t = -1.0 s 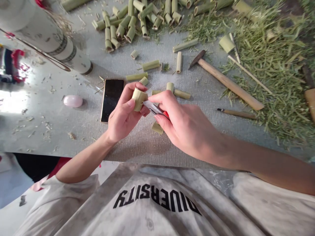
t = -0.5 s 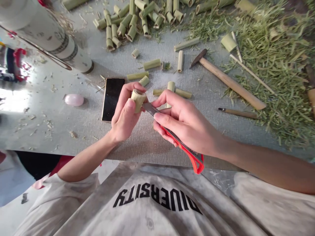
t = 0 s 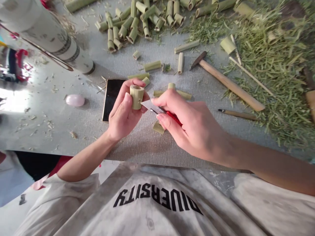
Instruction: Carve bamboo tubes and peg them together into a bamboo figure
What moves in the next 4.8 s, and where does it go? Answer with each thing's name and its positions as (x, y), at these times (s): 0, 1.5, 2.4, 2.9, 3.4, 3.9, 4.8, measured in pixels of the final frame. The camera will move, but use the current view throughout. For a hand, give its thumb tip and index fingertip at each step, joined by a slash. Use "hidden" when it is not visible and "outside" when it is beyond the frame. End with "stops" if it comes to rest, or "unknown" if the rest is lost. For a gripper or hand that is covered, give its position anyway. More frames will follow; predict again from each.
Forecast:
short bamboo tube with side hole: (137, 97) (139, 102) (138, 99) (140, 101) (135, 98) (140, 123) (146, 113)
red utility knife: (172, 118) (170, 119) (174, 117) (173, 121) (184, 130) (191, 121) (200, 107)
left hand: (120, 95)/(143, 88) (130, 97)/(140, 94) (129, 89)/(143, 88) (134, 99)/(145, 92) (123, 86)/(143, 85) (129, 120)/(151, 113) (145, 113)/(146, 103)
right hand: (159, 114)/(152, 112) (156, 117)/(153, 115) (162, 113)/(150, 110) (156, 115)/(154, 115) (157, 106)/(160, 102) unknown

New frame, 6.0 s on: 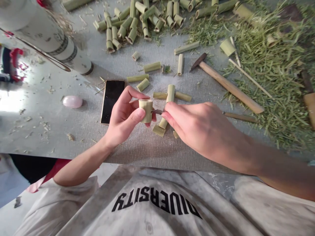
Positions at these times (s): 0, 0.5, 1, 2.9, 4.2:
short bamboo tube with side hole: (146, 111) (145, 109) (143, 112) (143, 117) (144, 111)
red utility knife: (162, 113) (158, 113) (162, 115) (196, 96) (176, 112)
left hand: (145, 108)/(144, 102) (144, 100)/(148, 104) (142, 97)/(152, 107) (136, 115)/(151, 104) (146, 118)/(144, 116)
right hand: (163, 114)/(168, 121) (164, 112)/(167, 118) (162, 114)/(174, 127) (184, 92)/(191, 109) (149, 116)/(158, 115)

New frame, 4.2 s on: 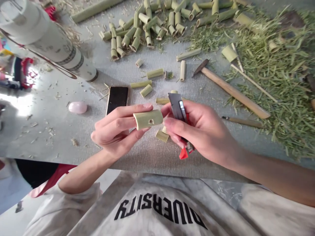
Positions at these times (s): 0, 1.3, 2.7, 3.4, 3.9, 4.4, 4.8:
short bamboo tube with side hole: (149, 119) (158, 110) (145, 119) (146, 119) (150, 113) (160, 125) (144, 123)
red utility knife: (181, 121) (187, 111) (201, 98) (204, 104) (213, 95) stops
thin wooden-handled carving chisel: (242, 121) (242, 121) (242, 121) (242, 121) (242, 121) (233, 131) (226, 140)
left hand: (151, 126)/(149, 125) (150, 116)/(159, 114) (139, 103)/(147, 109) (139, 106)/(145, 111) (144, 107)/(147, 106) (158, 136)/(166, 114) (144, 131)/(149, 120)
right hand: (155, 125)/(163, 124) (160, 118)/(168, 119) (184, 102)/(185, 101) (193, 105)/(195, 107) (209, 84)/(206, 87) unknown

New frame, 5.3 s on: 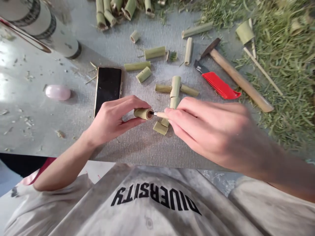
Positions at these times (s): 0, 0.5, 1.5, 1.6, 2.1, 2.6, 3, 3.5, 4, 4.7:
short bamboo tube with side hole: (143, 114) (145, 116) (142, 121) (148, 119) (146, 114) (145, 117) (145, 117) (144, 117) (143, 117) (153, 122)
thin wooden-handled carving chisel: (166, 116) (168, 119) (164, 127) (173, 130) (175, 130) (173, 126) (173, 125) (172, 125) (171, 125) (181, 108)
left hand: (149, 121)/(151, 112) (145, 125)/(152, 112) (161, 138)/(154, 102) (168, 146)/(161, 106) (144, 124)/(150, 100) (139, 125)/(152, 109) (139, 127)/(150, 108) (137, 127)/(149, 106) (140, 130)/(150, 109) (157, 140)/(153, 112)
right hand: (176, 117)/(172, 123) (176, 120)/(173, 130) (164, 122)/(162, 128) (171, 119)/(165, 127) (177, 128)/(167, 129) (176, 124)/(166, 128) (177, 125)/(166, 126) (179, 128)/(166, 127) (175, 130)/(170, 130) (169, 132)/(165, 132)

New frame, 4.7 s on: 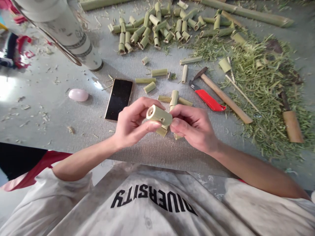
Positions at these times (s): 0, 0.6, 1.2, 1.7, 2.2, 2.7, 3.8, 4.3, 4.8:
short bamboo tube with side hole: (159, 116) (146, 108) (151, 106) (153, 108) (153, 109) (153, 105) (155, 111) stops
thin wooden-handled carving chisel: (178, 111) (183, 104) (217, 68) stops
short thin bamboo peg: (231, 69) (231, 69) (231, 69) (239, 67) (236, 68) (241, 63) (171, 104) (169, 107) (168, 106)
left hand: (162, 127)/(160, 111) (142, 113)/(147, 102) (154, 103)/(155, 99) (156, 110)/(158, 102) (155, 111)/(157, 103) (161, 115)/(160, 101) (157, 118)/(154, 115) (158, 118)/(156, 114) (164, 111)/(162, 115)
right hand: (170, 123)/(167, 126) (183, 105)/(184, 112) (238, 86)/(228, 88) (245, 82)/(235, 82) (238, 81)/(232, 84) (237, 71)/(234, 73) (167, 102)/(166, 109) (162, 109)/(163, 115) (163, 105)/(164, 114)

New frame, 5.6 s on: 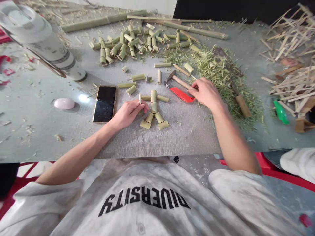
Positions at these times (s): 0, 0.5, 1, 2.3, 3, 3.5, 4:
short thin bamboo peg: (140, 99) (135, 99) stops
wooden-handled hammer: (187, 86) (205, 68) (176, 73) (160, 88) (174, 45) (160, 77) (157, 96)
left hand: (145, 104)/(146, 112) (141, 104)/(141, 113) (138, 104)/(139, 113) (138, 104)/(142, 108) stops
right hand: (189, 90)/(190, 90) (214, 73)/(209, 75) (186, 87)/(195, 103) (176, 98)/(187, 113) (183, 93)/(189, 109) (174, 93)/(188, 109) (171, 104)/(175, 112)

